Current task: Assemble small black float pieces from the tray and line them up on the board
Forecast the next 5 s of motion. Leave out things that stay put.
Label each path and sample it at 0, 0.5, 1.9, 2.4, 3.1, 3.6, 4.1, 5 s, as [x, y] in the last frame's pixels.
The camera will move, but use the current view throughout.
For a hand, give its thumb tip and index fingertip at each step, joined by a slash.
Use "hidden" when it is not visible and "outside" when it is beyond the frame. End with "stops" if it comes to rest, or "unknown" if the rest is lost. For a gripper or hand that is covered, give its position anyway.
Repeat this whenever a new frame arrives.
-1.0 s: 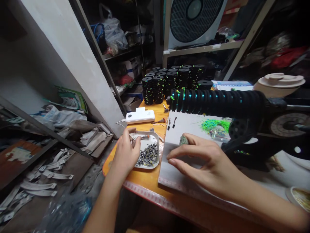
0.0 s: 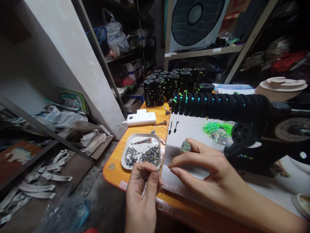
bundle of thin clear strands: [151, 177] [151, 178] [126, 154] [131, 163] [143, 184] [143, 186] [144, 186] [143, 196]
left hand: [156, 169]/[154, 175] [150, 174]/[152, 178] [137, 149]/[139, 150] [143, 153]/[145, 156] [164, 175]/[154, 173] [167, 176]/[153, 176] [170, 180]/[154, 178] [166, 180]/[154, 188]
right hand: [176, 165]/[171, 171] [179, 167]/[172, 178] [181, 167]/[179, 175] [182, 167]/[176, 171] [174, 188]/[185, 205] [183, 190]/[195, 210] [183, 193]/[197, 211] [178, 180]/[173, 184]

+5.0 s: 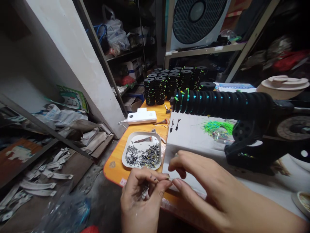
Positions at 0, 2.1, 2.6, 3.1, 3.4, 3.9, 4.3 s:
bundle of thin clear strands: [144, 193] hidden [147, 192] hidden hidden hidden [150, 174]
tiny dark brown sleeve: hidden hidden [180, 119] [185, 120] [189, 121] stops
right hand: [180, 178]/[174, 182] [187, 164]/[177, 162] [189, 129]/[179, 127] [165, 200]/[170, 196] [179, 169]/[176, 176] [175, 171]/[171, 178] [179, 175]/[171, 181]

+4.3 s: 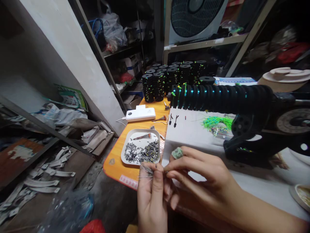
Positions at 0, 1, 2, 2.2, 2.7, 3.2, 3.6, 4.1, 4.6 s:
wire bundle with orange beads: [143, 137] [143, 137] [143, 137] [146, 136] [161, 153] [155, 160] [146, 165] [147, 175] [152, 175]
bundle of thin clear strands: [147, 171] [146, 168] hidden hidden [148, 171] [148, 179] [137, 184] [134, 192] [138, 194]
left hand: [157, 168]/[159, 172] [153, 168]/[157, 181] [132, 135]/[132, 136] [143, 137]/[143, 133] [162, 157]/[159, 161] [166, 164]/[161, 161] [157, 167]/[154, 168] [155, 169]/[155, 176] [158, 168]/[159, 174]
right hand: [175, 171]/[168, 177] [173, 173]/[167, 168] [179, 164]/[177, 173] [175, 166]/[171, 173] [175, 157]/[170, 160] [176, 161]/[173, 167] [175, 165]/[167, 169] [176, 165]/[168, 172] [174, 166]/[167, 172]

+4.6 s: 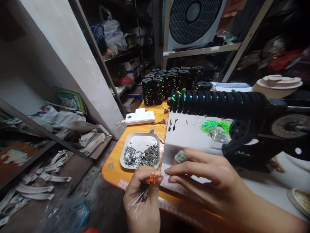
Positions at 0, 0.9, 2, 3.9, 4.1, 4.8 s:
wire bundle with orange beads: [152, 179] [143, 146] stops
bundle of thin clear strands: [139, 199] hidden [147, 190] hidden hidden hidden
left hand: [158, 173]/[159, 179] [144, 145]/[138, 135] [164, 177]/[162, 185] outside unknown
right hand: [175, 170]/[168, 177] [181, 163]/[179, 169] [179, 165]/[171, 172] unknown

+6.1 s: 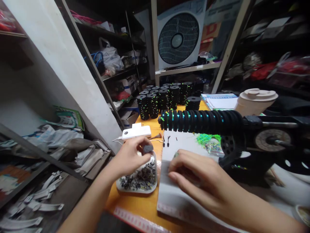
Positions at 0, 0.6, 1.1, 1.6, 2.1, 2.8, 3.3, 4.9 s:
wire bundle with grey beads: [147, 149] [150, 191] [141, 198] [136, 210] [140, 202] [113, 220] [135, 207] [116, 183]
left hand: [149, 153]/[151, 151] [162, 190]/[161, 193] [149, 195]/[155, 208] [144, 205]/[148, 224] [147, 199]/[152, 219] [128, 217]/[133, 227] [151, 207]/[149, 212] [114, 185]/[130, 174]
right hand: [173, 174]/[175, 182] [164, 184]/[160, 193] [166, 195]/[164, 207] [164, 199]/[161, 210] [159, 214]/[160, 209] [163, 210]/[161, 219] [164, 204]/[164, 213] unknown

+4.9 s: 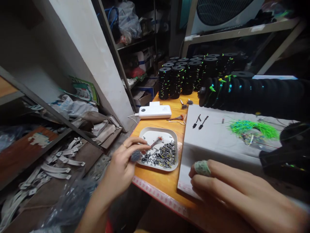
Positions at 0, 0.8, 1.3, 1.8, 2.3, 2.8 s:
wire bundle with grey beads: [136, 156] [154, 145] [164, 178] [163, 180] [158, 195] [164, 194]
left hand: [134, 157]/[153, 150] [156, 151]/[159, 152] [193, 178]/[186, 176] [188, 182]/[184, 179] [189, 185]/[190, 184] [186, 184]/[187, 191]

